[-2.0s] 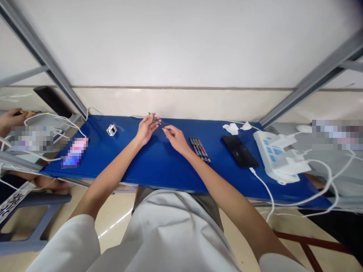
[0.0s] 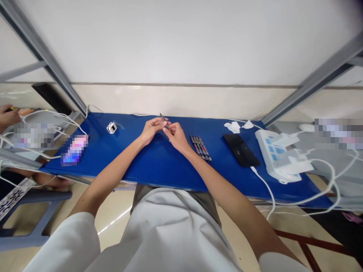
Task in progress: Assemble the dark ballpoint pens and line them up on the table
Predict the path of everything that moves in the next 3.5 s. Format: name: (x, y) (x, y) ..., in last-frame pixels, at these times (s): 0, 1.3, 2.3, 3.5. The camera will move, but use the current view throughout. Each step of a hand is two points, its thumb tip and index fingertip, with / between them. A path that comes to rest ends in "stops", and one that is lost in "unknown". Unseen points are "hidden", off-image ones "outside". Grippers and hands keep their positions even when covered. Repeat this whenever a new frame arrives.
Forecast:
left hand: (167, 123)/(168, 120) (166, 122)/(167, 119) (162, 117)/(164, 114) (160, 119)/(168, 114)

